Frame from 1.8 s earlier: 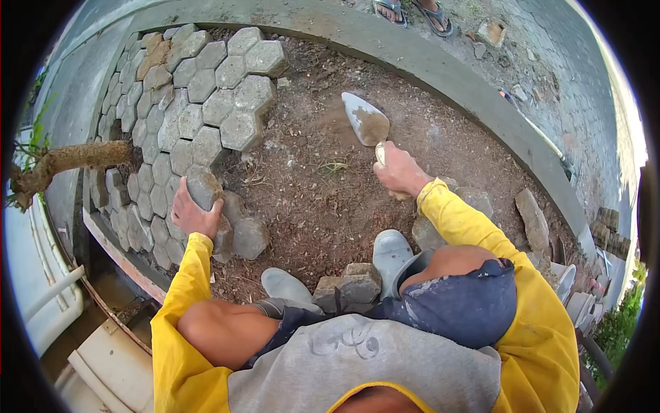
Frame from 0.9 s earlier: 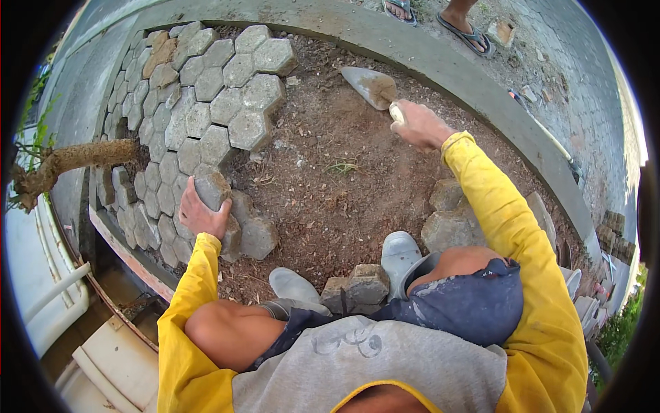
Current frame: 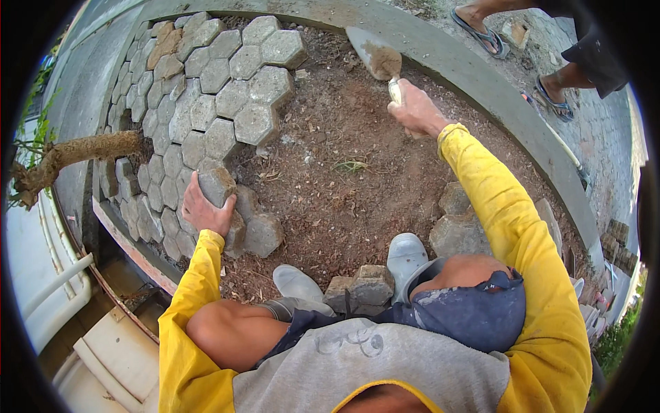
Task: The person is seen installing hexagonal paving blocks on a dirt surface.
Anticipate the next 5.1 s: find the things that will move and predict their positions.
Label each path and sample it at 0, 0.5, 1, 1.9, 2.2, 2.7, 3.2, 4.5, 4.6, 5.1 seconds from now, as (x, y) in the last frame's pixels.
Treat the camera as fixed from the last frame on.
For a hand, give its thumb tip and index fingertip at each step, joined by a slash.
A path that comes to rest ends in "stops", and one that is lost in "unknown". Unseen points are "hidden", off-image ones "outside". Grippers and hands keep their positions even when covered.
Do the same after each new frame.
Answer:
metal trowel with pale wooden handle: (384, 64) (375, 86) (371, 113) (358, 104) (398, 121) (409, 124) (392, 110) (441, 138) (461, 155) (457, 141)
right hand: (396, 105)/(398, 94) (391, 137)/(390, 128) (392, 155)/(392, 146) (360, 124)/(358, 135) (391, 136)/(386, 145) (412, 141)/(407, 151) (400, 125)/(394, 137) (451, 153)/(442, 163) (460, 163)/(450, 171) (469, 156)/(459, 164)

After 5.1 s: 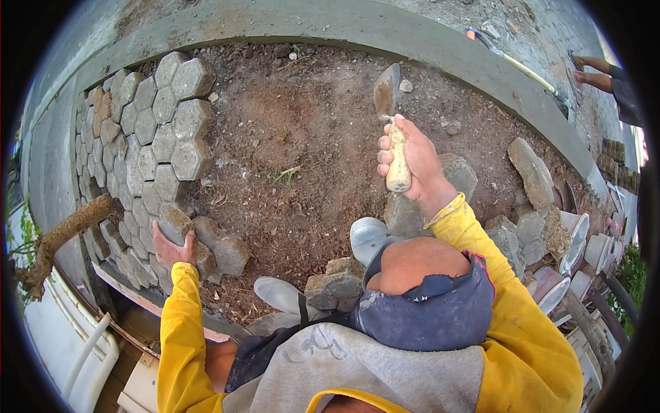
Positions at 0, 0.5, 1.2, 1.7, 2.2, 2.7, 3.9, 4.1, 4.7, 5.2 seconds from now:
metal trowel with pale wooden handle: (387, 106) (390, 133) (360, 58) (339, 60) (320, 66) (323, 79) (291, 79) (288, 74) (272, 91) (271, 129)
right hand: (406, 118)/(397, 130) (397, 143)/(393, 155) (382, 82)/(392, 72) (351, 110)/(358, 90) (351, 106)/(348, 91) (353, 106)/(352, 91) (311, 108)/(329, 94) (308, 108)/(325, 95) (291, 111)/(307, 107) (305, 138)/(317, 123)

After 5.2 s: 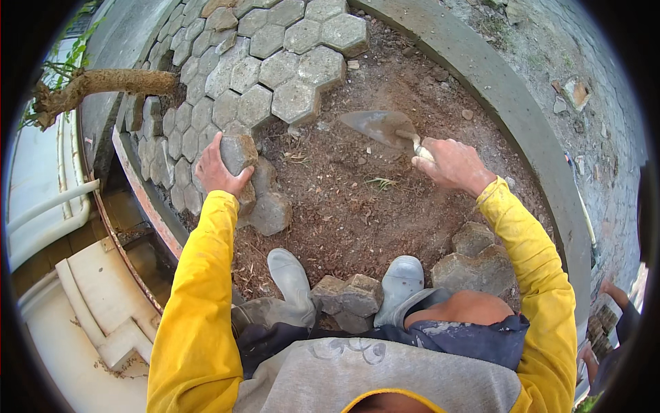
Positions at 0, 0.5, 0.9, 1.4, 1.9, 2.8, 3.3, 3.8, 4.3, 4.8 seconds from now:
metal trowel with pale wooden handle: (393, 131) (435, 131) (432, 162) (398, 138) (396, 173) (431, 178) (473, 171) (515, 187) (471, 192) (502, 204)
right hand: (418, 161)/(431, 155) (440, 169)/(452, 169) (441, 202)/(455, 197) (403, 172)/(416, 171) (418, 214)/(429, 201) (435, 194)/(420, 208) (464, 194)/(458, 199) (484, 203)/(487, 208) (435, 203)/(440, 208) (466, 201)/(467, 206)

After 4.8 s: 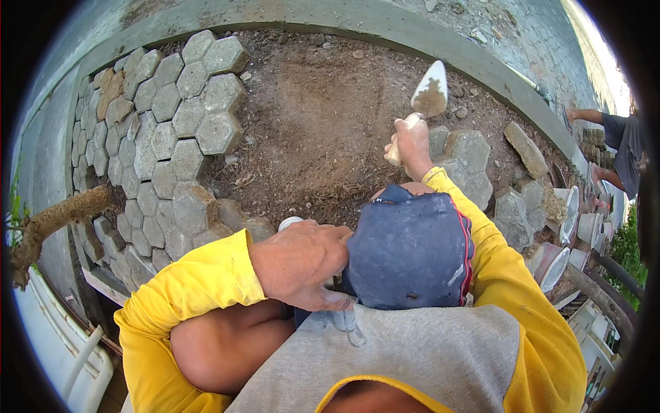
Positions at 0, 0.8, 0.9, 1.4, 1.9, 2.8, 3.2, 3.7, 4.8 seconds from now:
metal trowel with pale wooden handle: (427, 101) (431, 92) (390, 103) (393, 98) (411, 90) (383, 104) (418, 94) (389, 105) (371, 108)
left hand: (342, 302)/(345, 258) (357, 297)/(369, 244) (354, 297)/(368, 245) (352, 297)/(367, 245) (350, 299)/(366, 248) (347, 291)/(365, 236) (347, 295)/(361, 244) (343, 295)/(352, 249) (327, 303)/(344, 261)
right hand: (397, 120)/(401, 124) (400, 110)/(404, 116) (365, 127)/(370, 131) (371, 120)/(374, 127) (381, 114)/(381, 122) (368, 132)/(373, 138) (388, 123)/(393, 130) (385, 125)/(388, 131) (361, 136)/(366, 141)

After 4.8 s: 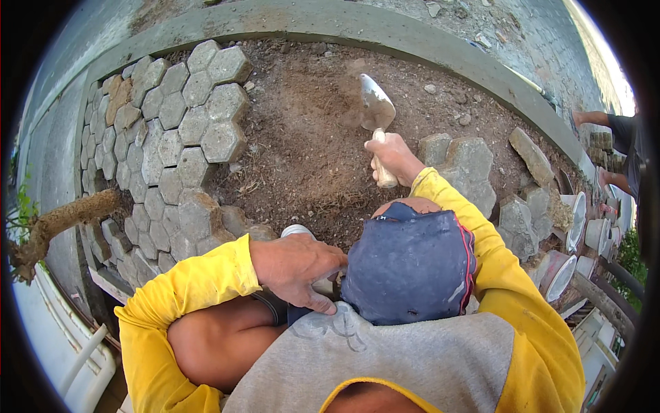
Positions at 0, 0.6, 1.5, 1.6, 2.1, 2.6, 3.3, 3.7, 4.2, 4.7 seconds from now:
metal trowel with pale wooden handle: (377, 116) (353, 129) (325, 129) (326, 156) (346, 96) (329, 95) (307, 112) (291, 155) (281, 143) (303, 212)
left hand: (326, 310)/(345, 269) (317, 314)/(337, 272) (294, 207)/(288, 178) (281, 190)/(270, 165) (333, 175)/(315, 139) (315, 162)/(295, 132) (318, 183)/(319, 161) (235, 136)/(218, 115) (238, 134)/(222, 113) (238, 128)/(222, 108)
right hand: (366, 144)/(372, 148) (358, 152)/(364, 157) (355, 153)/(363, 153) (361, 175)/(365, 170) (368, 108)/(376, 110) (326, 107)/(326, 118) (324, 121)/(332, 131) (302, 167)/(312, 179) (292, 159)/(299, 169) (328, 212)/(339, 222)

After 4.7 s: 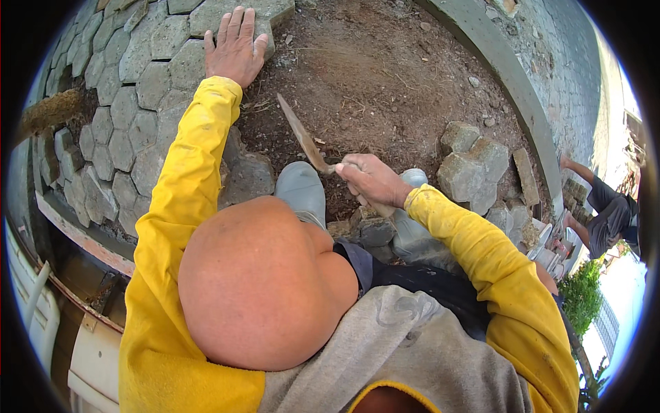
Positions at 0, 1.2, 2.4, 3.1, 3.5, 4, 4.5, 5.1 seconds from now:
metal trowel with pale wooden handle: (313, 153) (369, 62) (426, 163) (500, 100) (542, 127) (534, 102) (498, 134) (498, 140)
left hand: (262, 35)/(253, 7) (252, 37)/(242, 11) (248, 86)/(236, 54) (382, 112)/(372, 77) (450, 88)/(443, 62) (507, 127)/(503, 115) (425, 37)/(411, 16) (470, 105)/(464, 99)
right hand: (345, 160)/(351, 174) (383, 74)/(380, 91) (449, 154)/(456, 150) (512, 112)/(512, 125) (544, 144)/(533, 147) (542, 120)/(531, 123) (504, 149)/(500, 157) (506, 153)/(501, 162)

